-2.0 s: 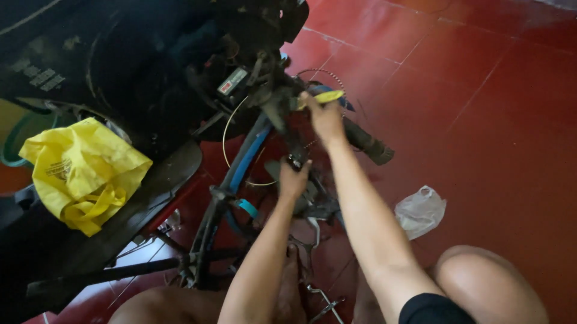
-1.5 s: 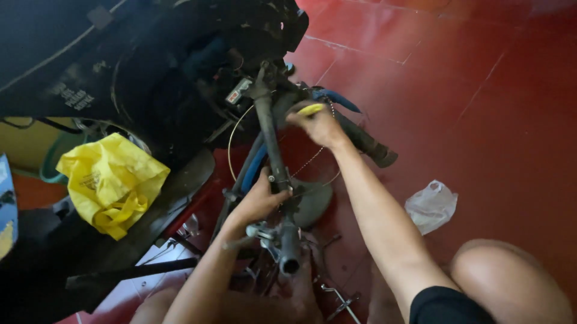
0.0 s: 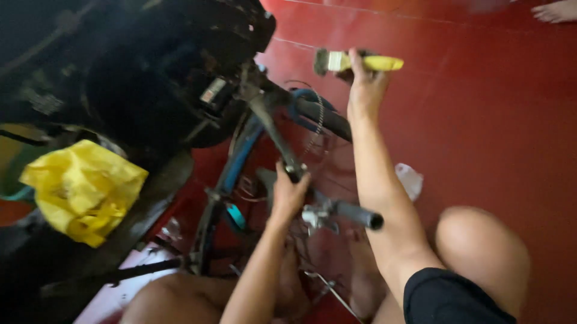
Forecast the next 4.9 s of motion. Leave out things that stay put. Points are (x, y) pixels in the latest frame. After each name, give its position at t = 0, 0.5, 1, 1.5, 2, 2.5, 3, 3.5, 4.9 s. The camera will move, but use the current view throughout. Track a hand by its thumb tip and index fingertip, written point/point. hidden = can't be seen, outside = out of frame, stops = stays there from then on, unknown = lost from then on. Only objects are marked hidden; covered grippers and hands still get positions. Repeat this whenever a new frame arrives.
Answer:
yellow-handled paintbrush: (357, 62) (441, 94) (388, 54) (347, 17) (320, 38) (322, 23) (307, 34) (295, 24) (236, 76)
black and blue folding bicycle: (217, 195) (221, 187) (225, 221) (260, 205) (265, 194) (284, 196) (277, 187) (247, 130) (224, 114)
left hand: (306, 178)/(287, 163) (297, 168)/(283, 158) (244, 123)/(222, 127) (276, 111)/(262, 115) (306, 106)/(298, 100) (304, 91)/(295, 94) (294, 91)/(287, 94) (295, 65)/(286, 60) (289, 58)/(271, 81)
right hand: (353, 57)/(354, 55) (425, 105)/(425, 93) (379, 57)/(376, 59) (337, 23)/(336, 23) (317, 32)/(313, 31) (324, 8)/(319, 11) (304, 12)/(302, 27) (289, 14)/(295, 26) (242, 74)/(235, 78)

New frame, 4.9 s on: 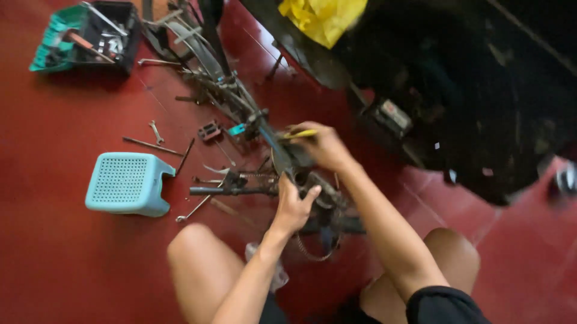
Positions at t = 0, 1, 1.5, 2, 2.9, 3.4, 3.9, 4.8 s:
yellow-handled paintbrush: (296, 135) (355, 161) (330, 163) (345, 169) (375, 199) (386, 215) (380, 206) (396, 185)
black and blue folding bicycle: (258, 121) (285, 115) (279, 128) (280, 130) (282, 132) (283, 134) (280, 130) (279, 138)
left hand: (318, 188)/(300, 166) (322, 172)/(293, 162) (327, 183)/(302, 167) (323, 177)/(297, 163) (320, 179)/(291, 166) (316, 177)/(287, 165) (315, 175)/(289, 164) (312, 187)/(294, 170)
right hand: (295, 141)/(295, 134) (357, 166)/(354, 161) (326, 175)/(329, 170) (339, 178)/(342, 174) (377, 207)/(378, 207) (376, 213)/(379, 210) (371, 210)/(376, 208) (387, 186)/(387, 182)

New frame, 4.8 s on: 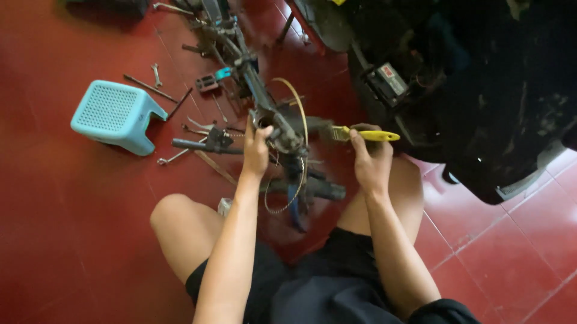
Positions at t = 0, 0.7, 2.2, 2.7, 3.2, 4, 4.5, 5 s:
yellow-handled paintbrush: (359, 134) (273, 95) (256, 121) (283, 103) (291, 90) (309, 90) (324, 95) (298, 81)
black and blue folding bicycle: (245, 64) (232, 54) (211, 76) (232, 38) (237, 36) (239, 33) stops
left hand: (272, 124)/(261, 107) (232, 140)/(227, 122) (213, 149)/(213, 141) (252, 99)/(258, 95) (244, 99)/(248, 93) (249, 89)/(249, 87) (279, 121)/(265, 99) (282, 124)/(267, 108)
right hand: (349, 134)/(350, 130) (268, 103)/(270, 100) (252, 127)/(254, 127) (276, 108)/(274, 112) (280, 99)/(279, 90) (297, 89)/(295, 87) (301, 96)/(304, 89) (286, 84)/(282, 82)

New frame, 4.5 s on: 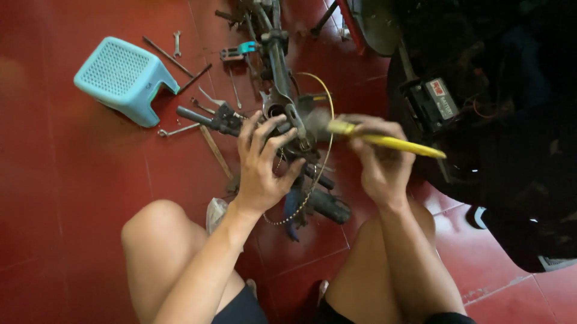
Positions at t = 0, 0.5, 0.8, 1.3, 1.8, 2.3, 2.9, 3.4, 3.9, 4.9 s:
yellow-handled paintbrush: (374, 138) (344, 115) (337, 123) (358, 122) (299, 92) (323, 102) (327, 94) (325, 101) (334, 95) (325, 95)
black and blue folding bicycle: (274, 38) (274, 37) (273, 38) (275, 38) (277, 41) (268, 44) (260, 41) stops
left hand: (309, 158)/(296, 128) (313, 163)/(297, 140) (313, 164)/(298, 142) (315, 162)/(296, 141) (317, 160)/(299, 141) (315, 162)/(298, 136) (310, 162)/(291, 144) stops
right hand: (343, 133)/(349, 126) (328, 116)/(323, 114) (322, 122)/(318, 115) (328, 122)/(328, 115) (287, 101)/(288, 90) (305, 121)/(300, 110) (314, 111)/(314, 101) (313, 111)/(311, 102) (320, 110)/(318, 101) (312, 107)/(307, 99)

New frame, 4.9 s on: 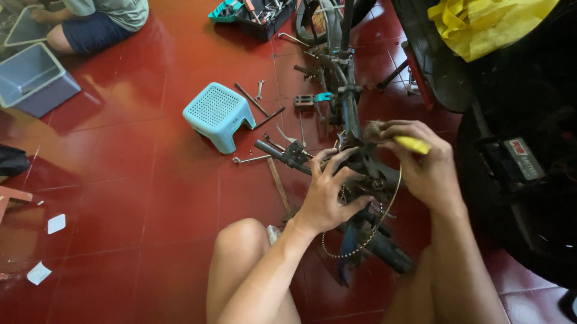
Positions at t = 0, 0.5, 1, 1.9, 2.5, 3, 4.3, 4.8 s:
yellow-handled paintbrush: (398, 140) (408, 139) (384, 140) (399, 135) (375, 143) (382, 140) (387, 140) (387, 133)
left hand: (374, 198)/(361, 179) (374, 200)/(365, 178) (376, 200)/(365, 183) (363, 163)/(345, 137) (360, 164)/(357, 147) (359, 164)/(357, 150) (360, 162)/(354, 145) (359, 163)/(352, 147)
right hand: (384, 148)/(381, 140) (396, 147)/(392, 136) (373, 148)/(372, 139) (379, 140)/(380, 131) (366, 146)/(366, 136) (366, 149)/(367, 139) (373, 146)/(373, 134) (369, 145)/(370, 137)

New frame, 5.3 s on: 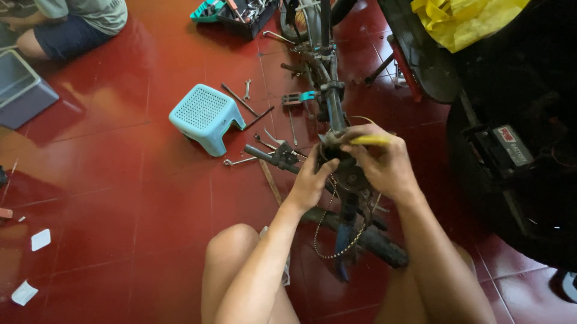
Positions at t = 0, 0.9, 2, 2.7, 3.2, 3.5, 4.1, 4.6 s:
yellow-handled paintbrush: (356, 140) (385, 126) (363, 140) (372, 136) (368, 130) (373, 128) stops
left hand: (339, 161)/(335, 144) (332, 158)/(338, 146) (340, 163)/(337, 134) (336, 159)/(315, 125) (346, 162)/(327, 140) (345, 162)/(329, 138) (347, 163)/(327, 140) (350, 163)/(333, 137)
right hand: (342, 151)/(343, 140) (364, 141)/(364, 131) (348, 154)/(349, 145) (357, 147)/(357, 139) (358, 141)/(360, 133) (360, 138)/(363, 130) (360, 138)/(360, 131) (363, 143)/(365, 134)

